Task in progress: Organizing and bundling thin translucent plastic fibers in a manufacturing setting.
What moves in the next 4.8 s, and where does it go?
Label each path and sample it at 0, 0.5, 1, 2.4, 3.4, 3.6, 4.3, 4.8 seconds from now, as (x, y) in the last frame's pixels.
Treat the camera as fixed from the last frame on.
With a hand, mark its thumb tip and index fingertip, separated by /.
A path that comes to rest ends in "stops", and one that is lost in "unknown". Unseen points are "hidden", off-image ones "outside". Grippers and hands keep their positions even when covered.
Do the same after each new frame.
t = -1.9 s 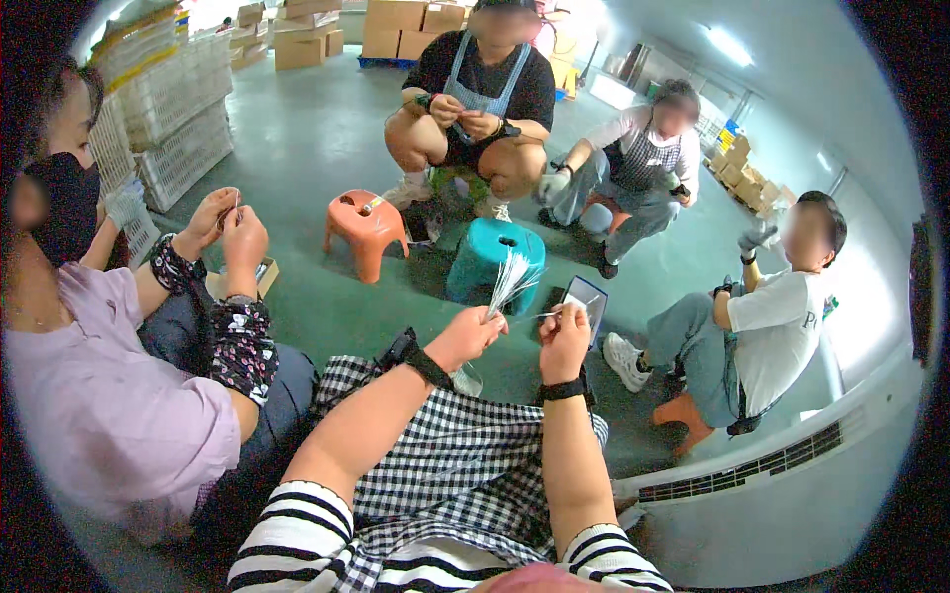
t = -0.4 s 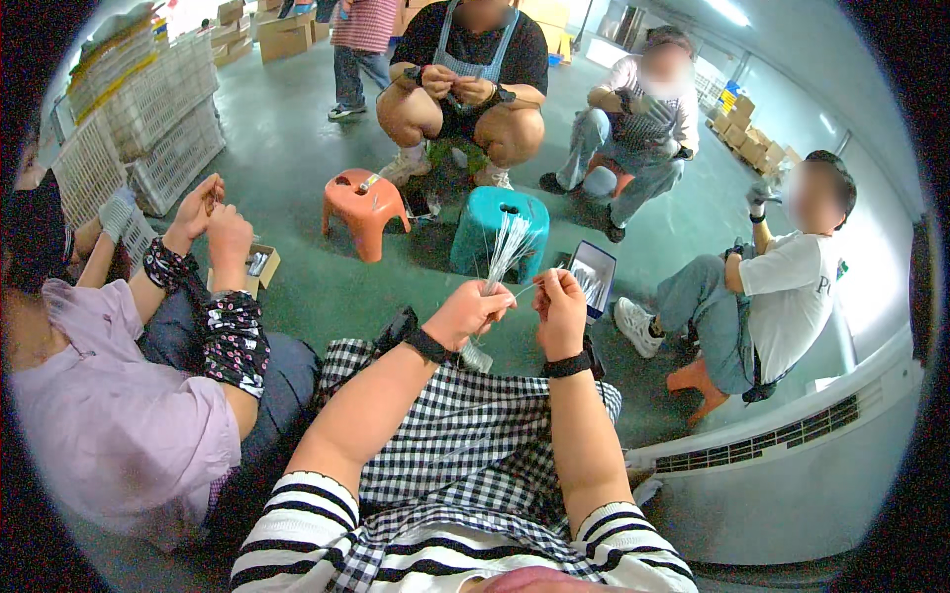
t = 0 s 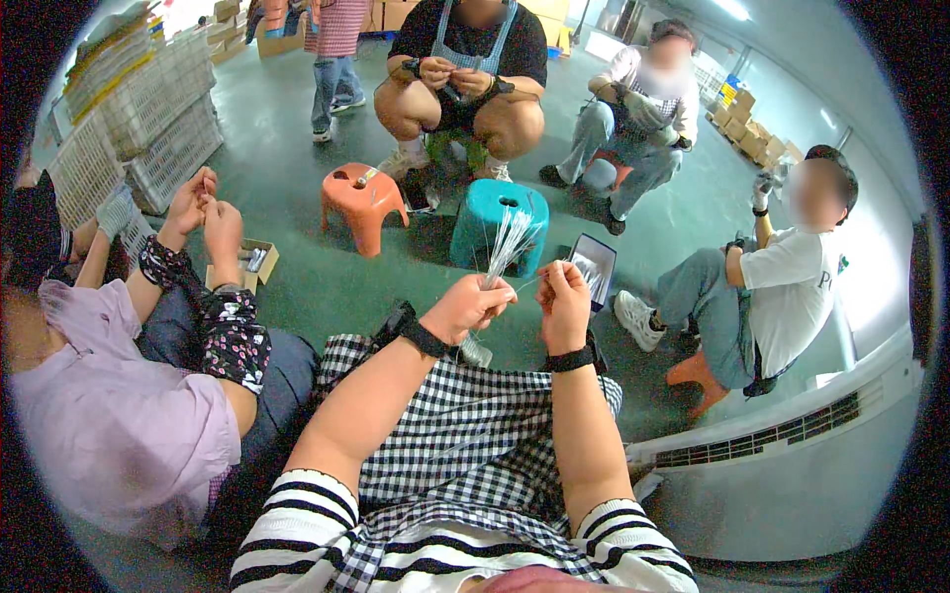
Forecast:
bundle of thin translucent plastic fibers: (502, 254) (499, 254) (497, 251) (480, 247) (484, 236) (493, 245) (516, 271) (520, 264)
thin translucent plastic strand: (528, 283) (533, 278) (537, 280) (511, 270) (532, 255) (537, 251) hidden hidden
left hand: (511, 292)/(511, 303) (510, 292)/(510, 302) (499, 287)/(499, 296) (487, 281)/(488, 287) (472, 245)/(483, 265) (481, 259)/(486, 278) (503, 292)/(500, 309) (510, 291)/(511, 305)
right hand: (558, 262)/(549, 272) (573, 258)/(566, 266) (585, 263)/(579, 268) (542, 262)/(527, 265) (531, 253)/(524, 261) (516, 261)/(513, 265) (528, 263)/(523, 264) (551, 255)/(546, 246)

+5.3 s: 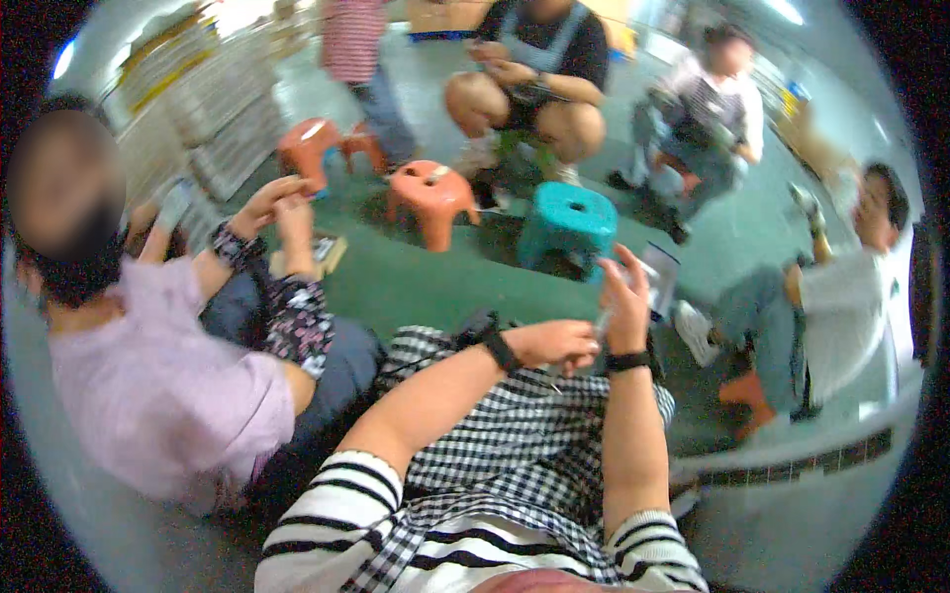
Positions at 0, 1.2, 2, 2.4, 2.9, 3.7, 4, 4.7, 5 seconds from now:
bundle of thin translucent plastic fibers: (601, 323) (614, 303) (607, 304) (596, 298) (573, 273) (532, 253) (518, 248) (505, 237) (513, 236)
thin translucent plastic strand: hidden hidden (595, 531) (751, 592) (657, 413) (561, 283) stops
left hand: (598, 343)/(593, 352) (604, 333)/(609, 341) (595, 334)/(600, 340) (579, 327)/(583, 334) (568, 301)/(569, 306) (557, 276)/(562, 270) (546, 266)/(548, 266) (531, 251)/(535, 255) (534, 247)/(541, 253)
right hand: (615, 267)/(620, 249) (692, 463)/(706, 432) outside outside (724, 337)/(678, 321) (574, 283)/(572, 294) stops

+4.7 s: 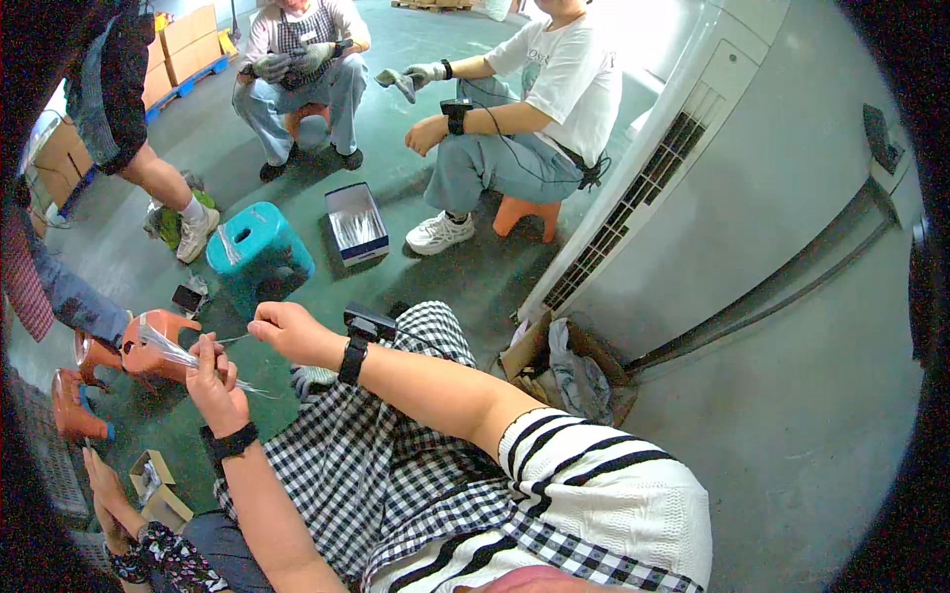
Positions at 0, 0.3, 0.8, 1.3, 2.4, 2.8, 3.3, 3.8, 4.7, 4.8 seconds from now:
bundle of thin translucent plastic fibers: (177, 354) (178, 349) (177, 346) (163, 348) (155, 362) stops
left hand: (200, 341)/(209, 338) (196, 337)/(209, 332) (213, 339)/(218, 343) (198, 343)/(204, 350) (181, 349)/(192, 354) stops
right hand: (251, 327)/(265, 331) (254, 325)/(267, 330) (253, 327)/(267, 329) (249, 339)/(258, 340) (258, 324)/(267, 322) (263, 312)/(271, 310) stops

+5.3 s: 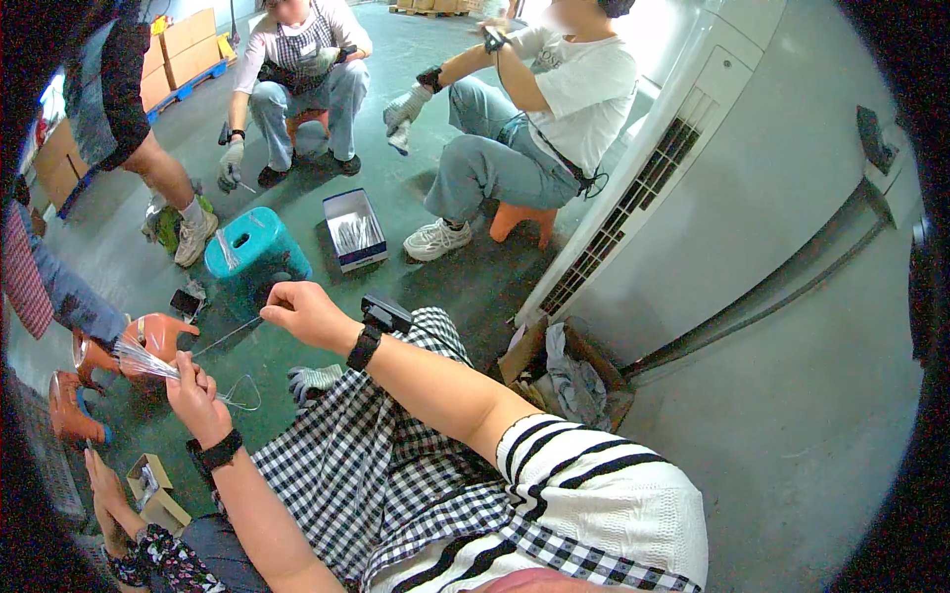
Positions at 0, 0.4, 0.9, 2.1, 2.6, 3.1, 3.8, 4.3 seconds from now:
thin translucent plastic strand: (226, 337) (228, 333) (228, 335) (233, 329) (235, 331) (242, 328) stops
left hand: (178, 352)/(187, 354) (178, 350)/(187, 352) (179, 350)/(189, 353) (189, 346)/(194, 350) (187, 348)/(192, 356) (193, 345)/(202, 353) stops
right hand: (267, 313)/(276, 311) (267, 314)/(276, 311) (268, 314)/(277, 312) (273, 307)/(282, 307) (319, 238)/(320, 220) unknown

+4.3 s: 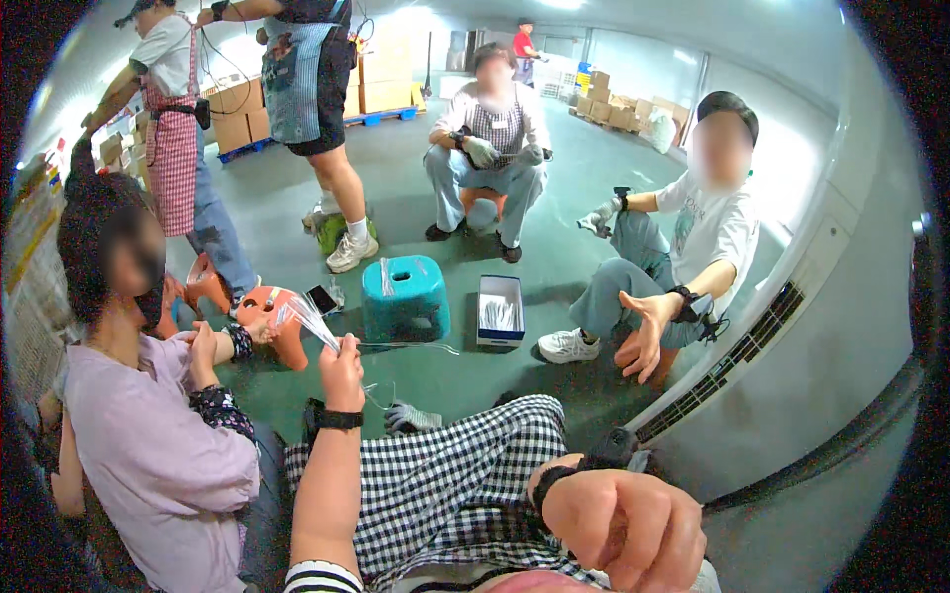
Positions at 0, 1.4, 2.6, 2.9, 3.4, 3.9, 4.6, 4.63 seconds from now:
bundle of thin translucent plastic fibers: (318, 326) (326, 323) (332, 327) (346, 321) (346, 324) (340, 322) stops
left hand: (353, 334)/(356, 345) (356, 334)/(358, 347) (362, 339)/(363, 349) stops
right hand: outside (667, 496)/(670, 469) (426, 363)/(426, 356) (424, 362)/(428, 361) stops

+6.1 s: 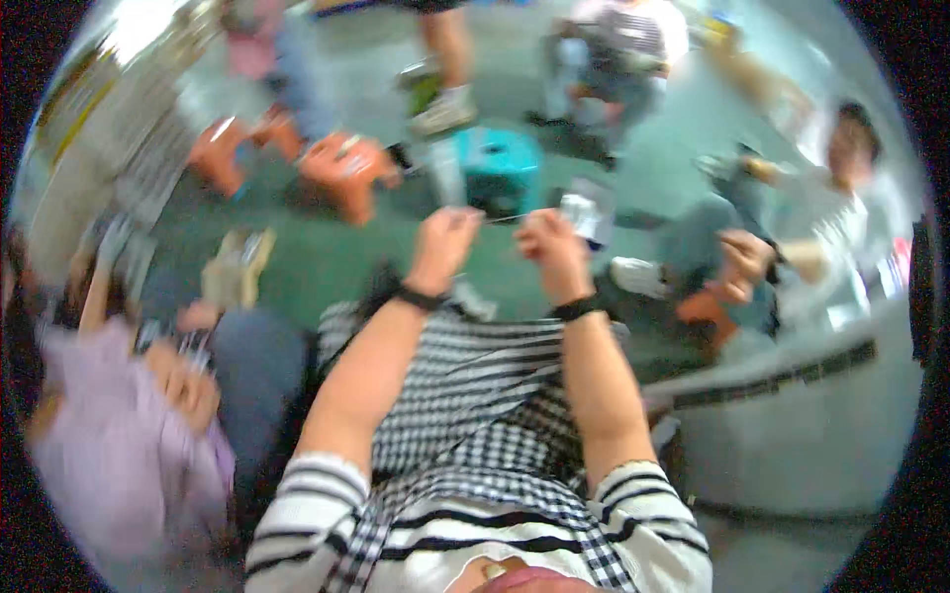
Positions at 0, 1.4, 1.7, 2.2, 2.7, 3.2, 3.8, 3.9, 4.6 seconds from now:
bundle of thin translucent plastic fibers: (448, 184) (462, 196) (493, 188) (465, 188) (447, 186) (457, 200) (452, 192) (455, 190) (446, 191)
thin translucent plastic strand: hidden hidden hidden (495, 240) (519, 221) (499, 223) (490, 230) stops
left hand: (478, 218)/(477, 224) (489, 222)/(493, 229) (499, 229)/(496, 236) (473, 222)/(469, 231) (474, 212)/(479, 214) (497, 223)/(501, 224) (491, 222)/(493, 228) (494, 224)/(493, 230) (485, 221)/(488, 227)
right hand: (534, 220)/(531, 223) (542, 224)/(541, 226) (546, 230)/(544, 233) (516, 253)/(517, 249) (527, 242)/(528, 243) (508, 241)/(508, 242) (501, 247)/(503, 248) (502, 247)/(504, 249) (508, 243)/(501, 249)

